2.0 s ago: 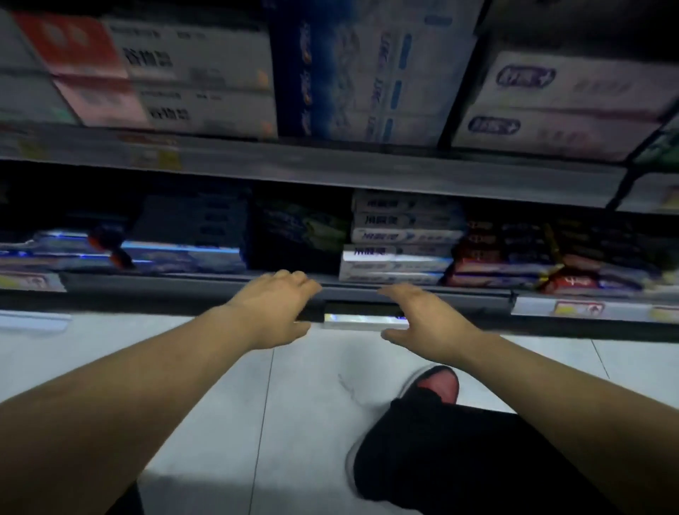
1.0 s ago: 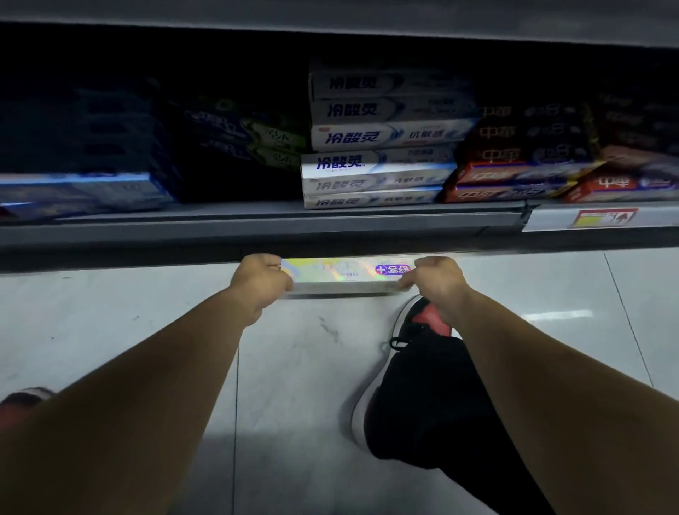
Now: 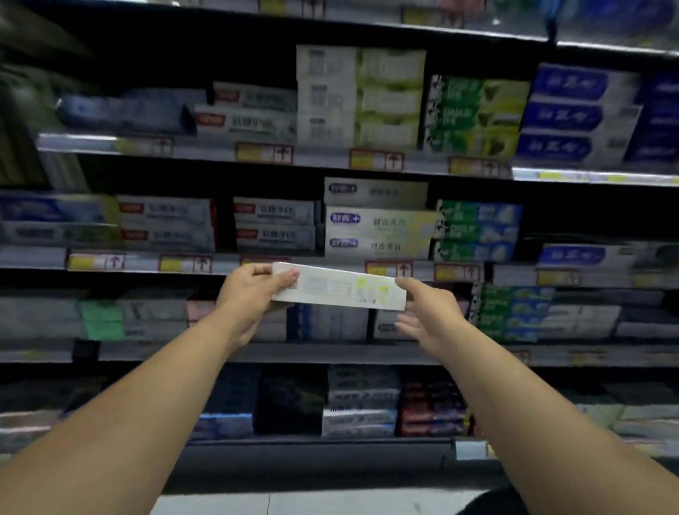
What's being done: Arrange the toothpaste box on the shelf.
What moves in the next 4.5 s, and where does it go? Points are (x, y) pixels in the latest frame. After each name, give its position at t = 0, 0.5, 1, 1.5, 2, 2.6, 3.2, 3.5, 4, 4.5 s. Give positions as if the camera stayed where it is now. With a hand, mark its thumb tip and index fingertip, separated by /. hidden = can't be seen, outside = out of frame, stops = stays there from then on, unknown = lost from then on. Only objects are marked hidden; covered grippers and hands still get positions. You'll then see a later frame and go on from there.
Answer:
white and yellow Saky toothpaste box: (339, 287) (385, 279) (381, 275) (381, 201) (385, 181) (383, 183) (428, 185) stops
left hand: (297, 274)/(287, 274) (385, 284)/(368, 270) (314, 212)/(318, 240) (329, 202)/(319, 206) (334, 196)/(343, 188) (339, 205)/(326, 182) (371, 218)/(357, 186) (440, 198)/(422, 155) (450, 171)/(435, 117) (318, 164)/(304, 107)
right hand: (394, 279)/(405, 290) (360, 266)/(352, 274) (391, 260)/(367, 275) (431, 194)/(436, 207) (429, 195)/(429, 184) (425, 209)/(439, 187) (445, 210)/(461, 176) (511, 184)/(536, 137) (533, 140)/(567, 87) (361, 147)/(382, 97)

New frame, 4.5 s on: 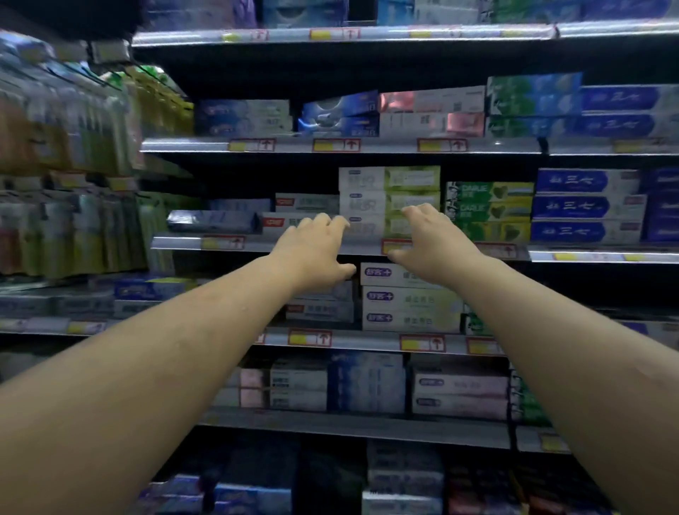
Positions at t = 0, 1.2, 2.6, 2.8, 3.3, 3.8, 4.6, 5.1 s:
light blue Crest toothpaste box: (212, 221) (212, 221) (213, 210) (216, 199) (231, 207) stops
left hand: (357, 264)/(346, 222) (247, 304)/(238, 271) (176, 207)/(174, 203) (178, 206)/(179, 198) (195, 212)/(194, 209) (208, 222)/(197, 209) (250, 331)/(242, 301) (229, 327)/(221, 311)
right hand: (389, 250)/(404, 212) (292, 294)/(302, 250) (233, 217)/(234, 213) (248, 203)/(250, 195) (260, 204)/(268, 209) (248, 224)/(251, 205) (283, 333)/(288, 295) (284, 336)/(292, 306)

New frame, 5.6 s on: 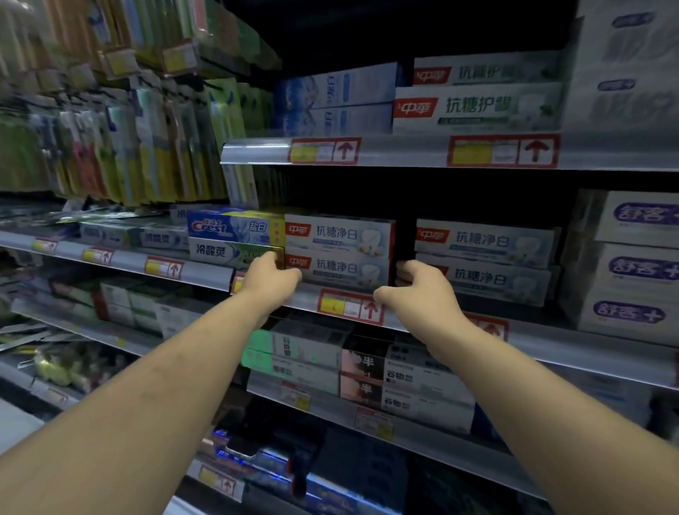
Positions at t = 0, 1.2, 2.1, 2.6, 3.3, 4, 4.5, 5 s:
white and blue Zhonghua toothpaste box: (338, 235) (443, 248) (485, 286) (501, 289) (501, 289) (501, 289) (501, 289) (496, 292)
white and blue Zhonghua toothpaste box: (336, 268) (336, 268) (336, 268) (336, 268) (349, 254) (389, 224) (485, 248) (495, 249)
left hand: (297, 274)/(294, 264) (373, 267)/(375, 241) (418, 297)/(403, 272) (302, 264)/(290, 245) (295, 269)/(295, 243) (327, 235)/(325, 204) (420, 268)/(406, 236) (445, 290)/(430, 264)
right hand: (381, 291)/(400, 254) (500, 291)/(521, 252) (541, 318)/(553, 301) (403, 283)/(408, 254) (390, 275)/(394, 254) (453, 256)/(459, 218) (546, 287)/(563, 239) (576, 309)/(581, 262)

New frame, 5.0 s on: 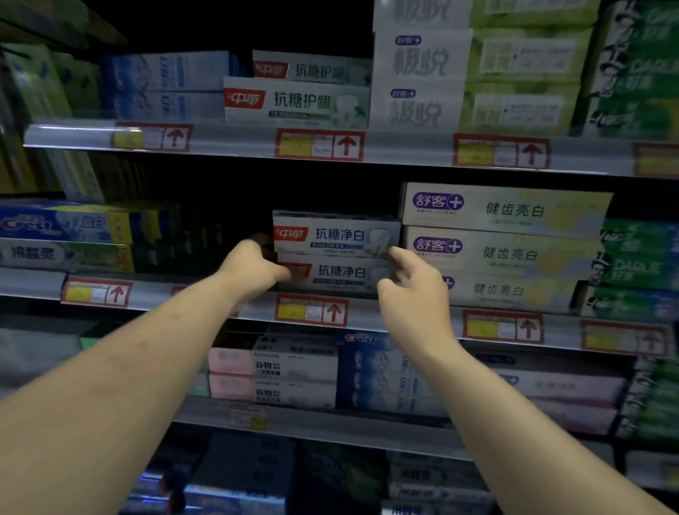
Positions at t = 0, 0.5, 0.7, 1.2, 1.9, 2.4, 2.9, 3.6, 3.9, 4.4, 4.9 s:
white and blue Zhonghua toothpaste box: (334, 274) (315, 270) (319, 271) (325, 274) stops
white and blue Zhonghua toothpaste box: (336, 236) (316, 234) (320, 235) (326, 237) stops
left hand: (299, 277)/(287, 253) (270, 271)/(265, 251) (269, 261)/(268, 251) (282, 269)/(269, 251) (376, 472)/(353, 378) outside outside outside outside outside outside
right hand: (389, 282)/(396, 242) (378, 282)/(380, 251) (372, 279)/(386, 247) (375, 291)/(383, 249) (404, 480)/(409, 376) outside outside outside outside outside outside

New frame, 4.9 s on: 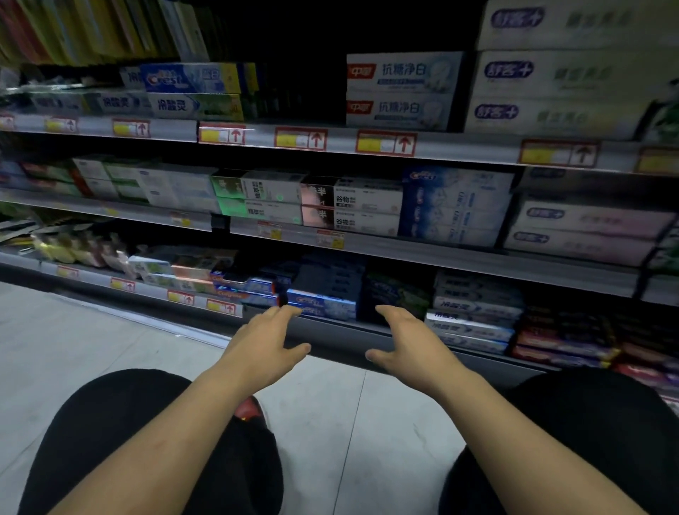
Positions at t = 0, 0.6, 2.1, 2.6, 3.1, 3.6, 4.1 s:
left hand: (312, 339)/(301, 302) (319, 298)/(304, 290) (294, 306)/(287, 295) (296, 302)/(292, 296) (301, 303)/(292, 298) (349, 333)/(338, 323) (440, 335)/(425, 320)
right hand: (367, 348)/(377, 299) (382, 341)/(394, 312) (350, 306)/(353, 312) (349, 307)/(353, 313) (347, 308)/(353, 309) (392, 326)/(402, 306) (484, 342)/(483, 334)

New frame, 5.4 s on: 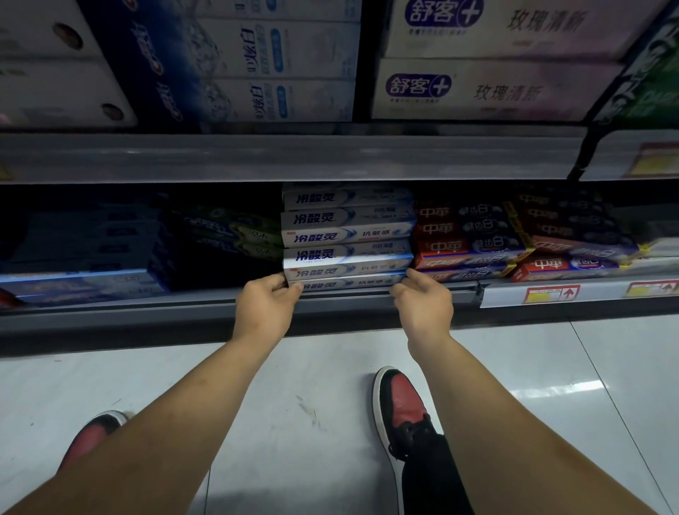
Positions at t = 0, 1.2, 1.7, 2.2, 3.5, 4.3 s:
red and blue Zhonghua toothpaste box: (469, 245) (469, 245) (470, 249) (473, 251) (499, 239) (499, 239)
left hand: (298, 280)/(295, 273) (429, 294)/(408, 264) (426, 282)/(413, 262) (428, 285)/(414, 266) (565, 260)/(561, 205) (538, 256)/(562, 193)
right hand: (393, 287)/(408, 271) (512, 274)/(529, 258) (512, 275)/(527, 252) (515, 275)/(531, 255) (580, 254)/(574, 258) (565, 266)/(574, 260)

